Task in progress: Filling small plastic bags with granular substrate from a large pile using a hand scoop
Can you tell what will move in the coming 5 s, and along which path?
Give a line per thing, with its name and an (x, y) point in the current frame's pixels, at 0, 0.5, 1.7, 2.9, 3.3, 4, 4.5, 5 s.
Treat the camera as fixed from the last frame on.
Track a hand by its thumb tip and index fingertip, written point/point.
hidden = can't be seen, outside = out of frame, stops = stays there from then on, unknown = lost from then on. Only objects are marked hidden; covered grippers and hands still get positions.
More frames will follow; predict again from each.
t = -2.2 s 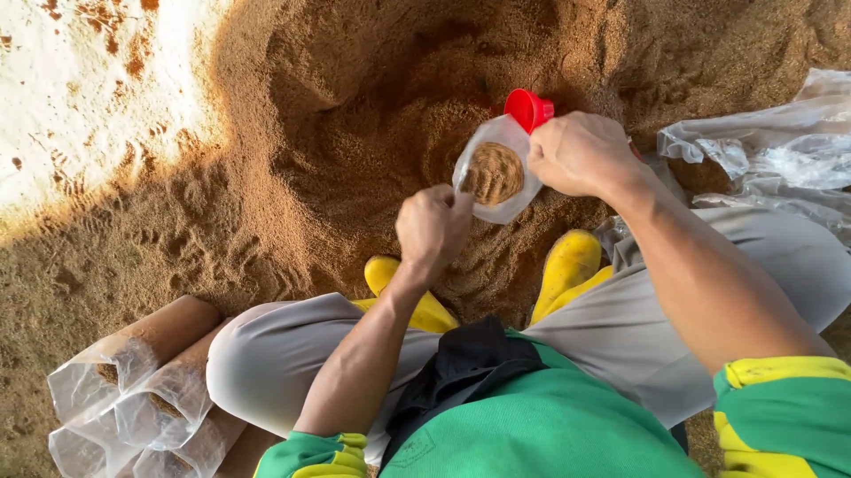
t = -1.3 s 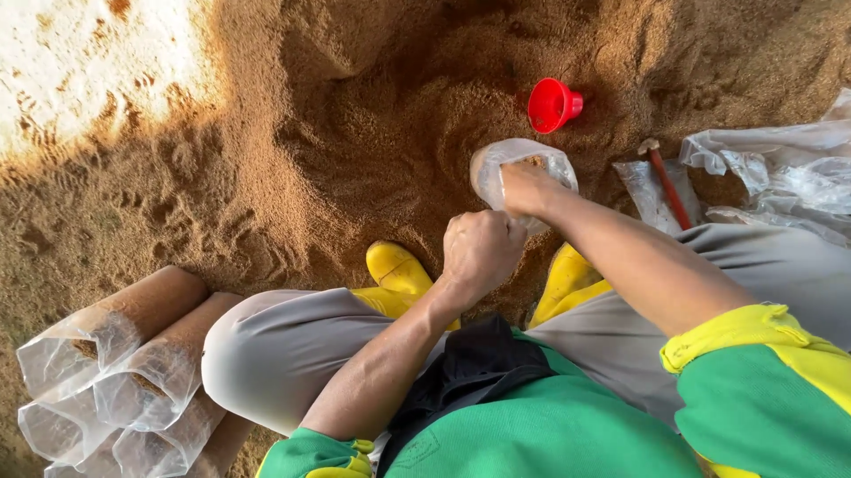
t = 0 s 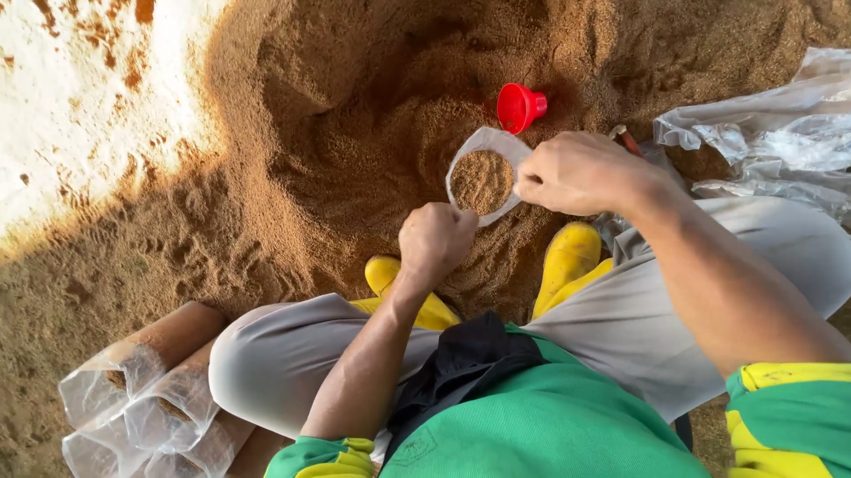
red plastic scoop: (520, 108) (520, 108) (501, 106) (375, 99) (353, 136) (376, 74) (513, 110) (487, 129)
left hand: (457, 216)/(456, 241) (463, 225)/(460, 254) (401, 226)/(418, 220) (433, 240)/(430, 236) (434, 241)/(431, 237) (409, 200)/(405, 202) (448, 155)/(441, 154) (440, 140)/(442, 150)
right hand: (519, 183)/(550, 207) (479, 209)/(483, 212) (504, 112)/(526, 83) (368, 110)/(383, 91) (344, 140)/(355, 127) (376, 61)/(368, 59) (520, 93)/(515, 81) (493, 156)/(502, 96)

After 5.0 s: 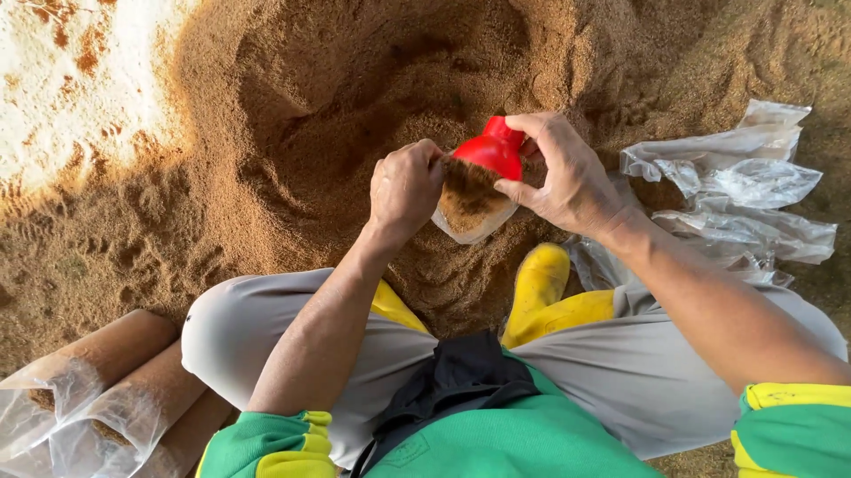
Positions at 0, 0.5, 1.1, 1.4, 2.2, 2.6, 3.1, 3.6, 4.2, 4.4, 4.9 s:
red plastic scoop: (491, 150) (487, 172) (531, 108) (503, 132) stops
clear plastic bag of substrate: (472, 206) (473, 208) (479, 193) (479, 193) (482, 198) (476, 199) (473, 195) (469, 190) (465, 189) (469, 176) (465, 195)
left hand: (438, 158)/(439, 169) (450, 162)/(444, 173) (447, 190)/(431, 200) (437, 191)/(425, 205) (443, 200)/(433, 213) (459, 203)/(430, 232) (435, 212)/(426, 238) (446, 203)/(427, 232) (436, 208)/(422, 231) (435, 207)/(424, 231) (435, 210)/(431, 231)
right hand: (498, 178)/(510, 118) (500, 201)/(499, 170) (545, 109)/(580, 91) (539, 107)/(535, 116) (463, 205)/(453, 219) (499, 188)/(491, 186) (511, 172)/(522, 185) (501, 184)/(523, 200) (486, 181)/(490, 193) (444, 195)/(449, 204) (427, 204)/(426, 208)

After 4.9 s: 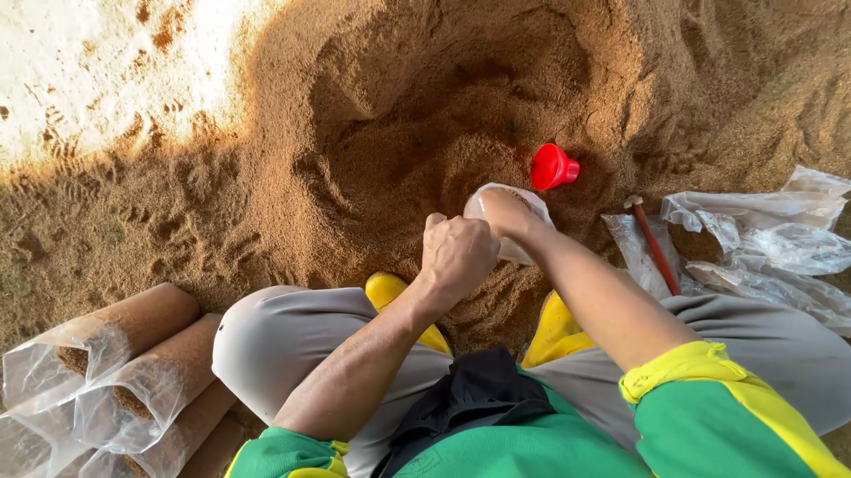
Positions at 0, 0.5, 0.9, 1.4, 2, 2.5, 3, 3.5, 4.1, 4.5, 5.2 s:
left hand: (488, 232)/(479, 251) (485, 238)/(478, 263) (488, 238)/(479, 263) (508, 236)/(490, 271) (500, 247)/(514, 273) (481, 222)/(480, 251) (501, 245)/(503, 269) (502, 249)/(506, 272) (502, 251)/(506, 274) (501, 251)/(504, 277) (506, 265)/(506, 294)
right hand: (473, 225)/(470, 227) (479, 231)/(481, 237) (478, 233)/(483, 248) (543, 190)/(541, 195) (554, 179)/(559, 184) (570, 204)/(574, 220) (574, 201)/(574, 217) (573, 201)/(574, 218) (571, 194)/(572, 212) (511, 222)/(512, 235) (490, 221)/(492, 228)

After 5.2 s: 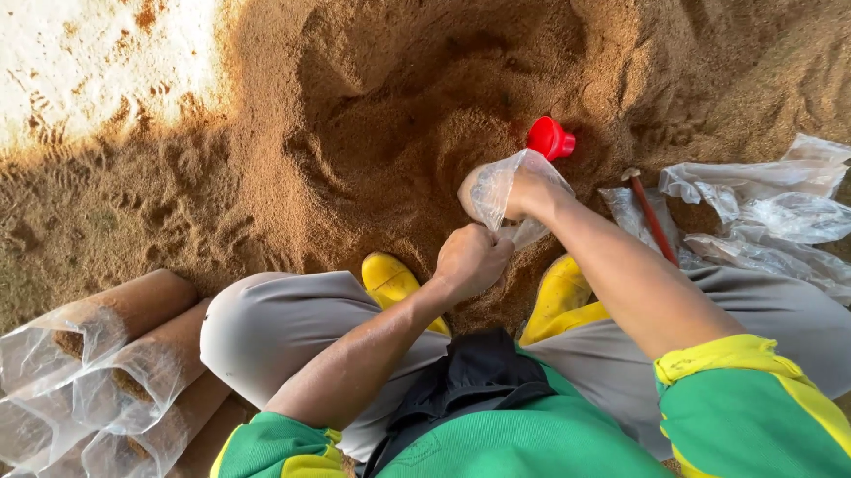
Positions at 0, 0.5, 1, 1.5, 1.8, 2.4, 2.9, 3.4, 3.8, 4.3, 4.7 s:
left hand: (502, 249)/(502, 279) (490, 209)/(479, 243) (476, 196)/(471, 210) (519, 203)/(513, 179) (516, 199)/(508, 176) (514, 222)/(523, 209) (514, 208)/(524, 209) (505, 187)/(492, 149) (477, 227)/(476, 194) (477, 210)/(470, 229) (484, 198)/(466, 174)
right hand: (484, 204)/(488, 211) (497, 204)/(492, 214) (542, 178)/(533, 181) (552, 188)/(553, 190) (549, 191)/(551, 204) (549, 186)/(547, 207) (558, 183)/(553, 198) (557, 188)/(561, 199) (560, 162)/(555, 172) (557, 172)/(559, 183) (543, 166)/(548, 176)

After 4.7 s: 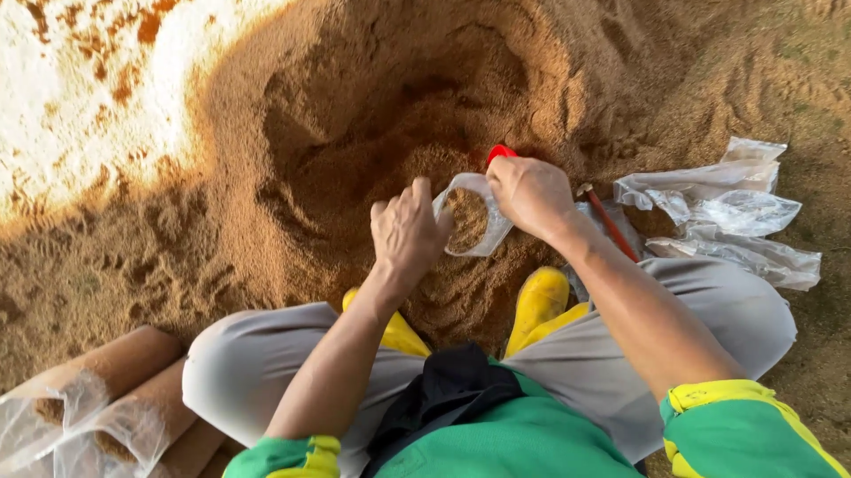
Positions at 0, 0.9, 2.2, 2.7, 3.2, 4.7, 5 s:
clear plastic bag of substrate: (472, 215) (483, 222) (473, 206) (470, 196) (462, 194) (466, 204) (472, 202)
left hand: (442, 212)/(425, 193) (425, 205)/(439, 212) (436, 211)/(431, 205) (437, 207)/(424, 204) (461, 223)/(442, 234) (438, 223)/(443, 233) (458, 225)/(446, 257)
right hand: (491, 179)/(497, 188) (467, 234)/(466, 239) (462, 220)/(460, 233) (461, 207)/(466, 222) (475, 202)/(478, 213) (469, 215)/(469, 225) (487, 188)/(484, 193)

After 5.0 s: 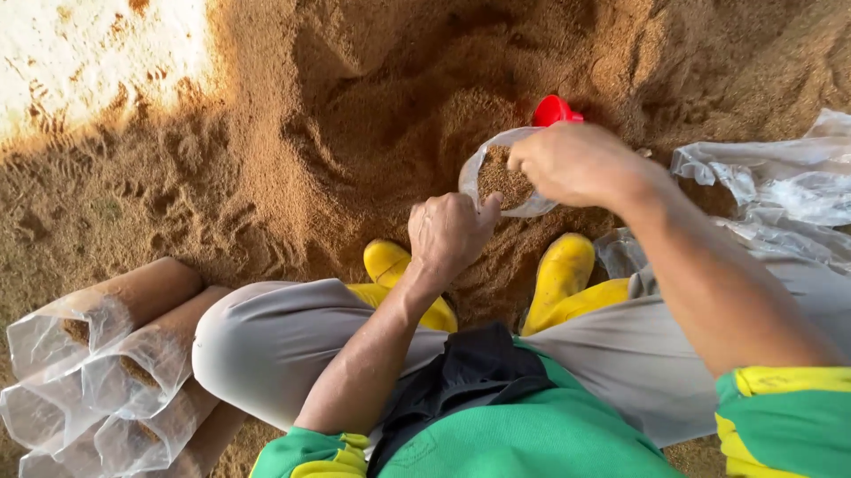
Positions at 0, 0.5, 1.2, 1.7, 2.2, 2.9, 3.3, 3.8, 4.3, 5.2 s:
left hand: (488, 200)/(471, 232) (454, 191)/(454, 204) (466, 198)/(468, 202) (473, 197)/(468, 215) (460, 190)/(458, 206) (467, 193)/(469, 202) (461, 192)/(466, 202) (478, 201)/(470, 223) (485, 187)/(479, 208) (482, 192)/(479, 218)
right hand: (525, 158)/(519, 164) (557, 167)/(566, 187) (490, 188)/(493, 209) (508, 171)/(508, 176) (556, 164)/(558, 170) (499, 197)/(516, 212) (503, 168)/(503, 183) (546, 136)/(553, 150) (545, 164)/(553, 189) (520, 173)/(517, 184)

